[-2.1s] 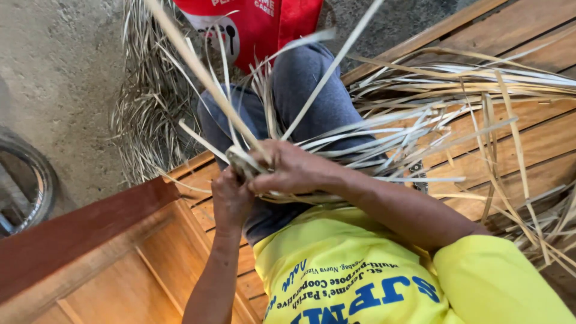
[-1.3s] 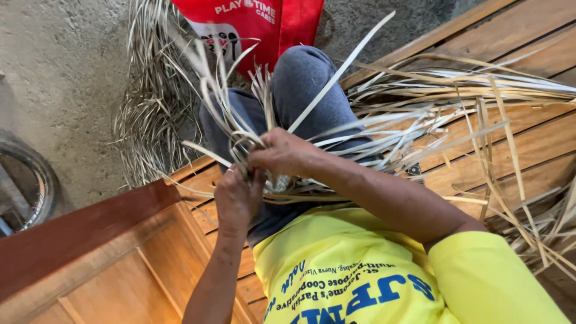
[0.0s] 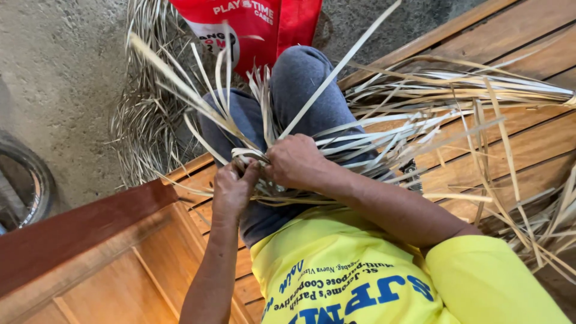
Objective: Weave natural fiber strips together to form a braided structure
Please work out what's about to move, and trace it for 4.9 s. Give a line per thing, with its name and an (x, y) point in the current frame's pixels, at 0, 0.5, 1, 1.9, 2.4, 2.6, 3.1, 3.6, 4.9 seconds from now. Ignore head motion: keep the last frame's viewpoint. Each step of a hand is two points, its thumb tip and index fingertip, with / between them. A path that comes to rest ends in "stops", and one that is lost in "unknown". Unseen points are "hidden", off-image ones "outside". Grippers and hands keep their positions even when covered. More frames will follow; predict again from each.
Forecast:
partly woven fiber braid: (263, 173) (263, 173) (267, 173) (270, 165) (276, 171) (273, 172) (262, 177) stops
left hand: (257, 163)/(257, 168) (255, 165)/(254, 169) (261, 164)/(256, 165) (256, 160)/(253, 166) (267, 162)/(263, 149) (212, 129)/(211, 120) (232, 183)/(232, 183) (239, 179)/(238, 179) (245, 182)/(245, 183)
right hand: (266, 170)/(281, 164) (262, 173)/(279, 171) (264, 159)/(272, 148) (247, 206)/(250, 197) (282, 202)/(268, 180) (285, 202)/(270, 181) (264, 208)/(273, 191) (249, 198)/(232, 187) (261, 180)/(267, 180)

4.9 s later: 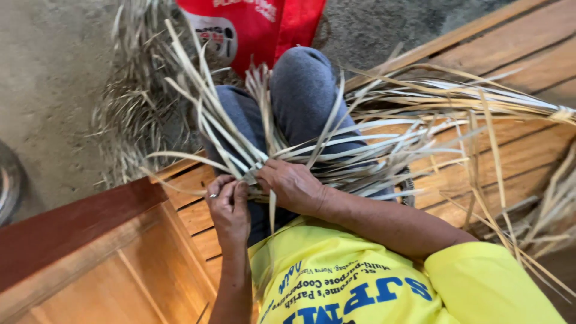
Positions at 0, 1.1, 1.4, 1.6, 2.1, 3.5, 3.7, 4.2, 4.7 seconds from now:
single pale fiber strip: (499, 171) (488, 156) (567, 183) outside (339, 218) (220, 179) (222, 177) (225, 175) (229, 174)
left hand: (243, 183)/(241, 184) (232, 187)/(228, 189) (228, 188)/(218, 182) (216, 184)/(201, 178) (319, 194)/(333, 174) (232, 182)/(224, 176) (237, 175)/(228, 169) (236, 172)/(232, 166) (237, 174)/(236, 173)
right hand: (259, 182)/(265, 182) (490, 141)/(488, 142) (557, 152)/(545, 145) outside (387, 181)/(369, 171) (239, 177)/(240, 174) stops

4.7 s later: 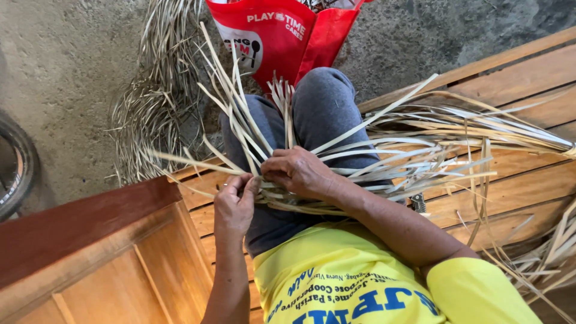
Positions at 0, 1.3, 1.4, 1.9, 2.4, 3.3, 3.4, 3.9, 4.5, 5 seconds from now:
partly woven fiber braid: (272, 186) (273, 196) (274, 197) (276, 199) (275, 201) (267, 195) (268, 198) (276, 199) (276, 197) (270, 192)
left hand: (258, 179)/(256, 178) (259, 201)/(262, 195) (259, 199)/(264, 195) (262, 198)/(263, 198) (260, 199)/(262, 196) (261, 199)/(260, 201) (260, 197)/(262, 199) (266, 192)/(266, 192) stops
right hand: (264, 179)/(262, 176) (258, 202)/(262, 199) (261, 208)/(266, 206) (276, 196)/(294, 200) (269, 209)/(280, 211) (261, 198)/(272, 192) (263, 202)/(278, 194) (270, 200)/(299, 198) (260, 189)/(273, 188) (264, 177)/(272, 182)

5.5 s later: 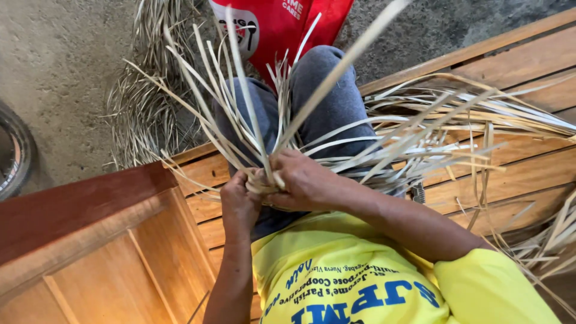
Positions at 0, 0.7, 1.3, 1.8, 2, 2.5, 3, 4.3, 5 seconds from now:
partly woven fiber braid: (267, 184) (274, 183) (272, 179) (274, 182) (278, 179) (279, 177) (285, 172) (293, 170) (282, 170)
single tan fiber strip: (489, 162) (489, 162) (489, 162) (489, 162) (489, 162) (489, 162) (489, 162) (489, 162) (575, 135)
left hand: (259, 176)/(263, 170) (261, 175)/(262, 171) (261, 168)/(257, 169) (271, 167)/(260, 156) (270, 166)/(262, 152) (262, 151)/(258, 142) (127, 127)/(124, 136) (368, 208)/(369, 185) (372, 212)/(371, 189)
right hand: (264, 199)/(272, 187) (263, 172)/(277, 179) (272, 166)/(277, 161) (285, 188)/(290, 178) (287, 185)/(297, 142) (290, 216)/(284, 164) (318, 189)/(307, 160) (456, 172)/(441, 169) outside

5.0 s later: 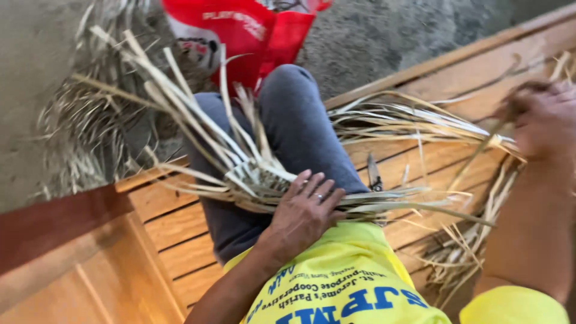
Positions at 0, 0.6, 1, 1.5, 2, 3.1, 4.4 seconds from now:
partly woven fiber braid: (256, 180) (227, 216) (227, 216) (239, 196) (254, 181) (260, 179) (256, 182)
single tan fiber strip: (491, 137) (259, 196) (162, 235) (218, 195) (233, 177) (240, 173) hidden
left hand: (345, 214)/(342, 192) (261, 216)/(253, 154) (143, 291)/(133, 286) (223, 211)/(225, 201) (245, 189)/(240, 184) (250, 187)/(248, 189) (243, 182)/(244, 181)
right hand: (500, 116)/(501, 107) (268, 202)/(252, 176) (210, 203)/(201, 198) (223, 186)/(237, 182) (239, 166)/(250, 164) (239, 165)/(245, 163) (246, 188)/(266, 182)

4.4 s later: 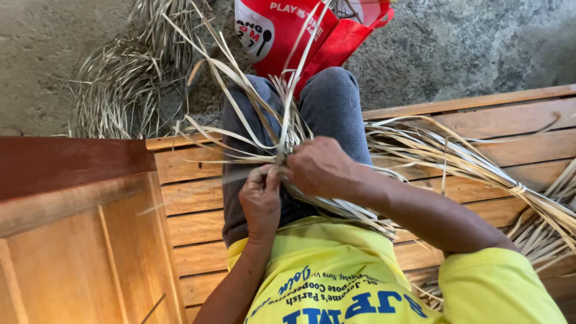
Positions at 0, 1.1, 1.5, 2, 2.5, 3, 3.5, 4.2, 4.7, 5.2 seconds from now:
left hand: (274, 167)/(275, 166) (272, 165)/(273, 159) (272, 158)/(272, 153) (276, 157)/(277, 156) (276, 155)/(275, 153) (275, 161)/(273, 163) (275, 160)/(270, 163) (271, 155)/(273, 151) (270, 154)/(267, 149) (272, 153)/(269, 145)
right hand: (280, 172)/(299, 172) (263, 162)/(277, 156) (281, 178)/(290, 166) (290, 163)/(305, 167) (283, 168)/(296, 165) (257, 160)/(273, 155) (258, 154)/(269, 145) (282, 170)/(289, 161) (286, 156)/(304, 155) (271, 154)/(287, 154)

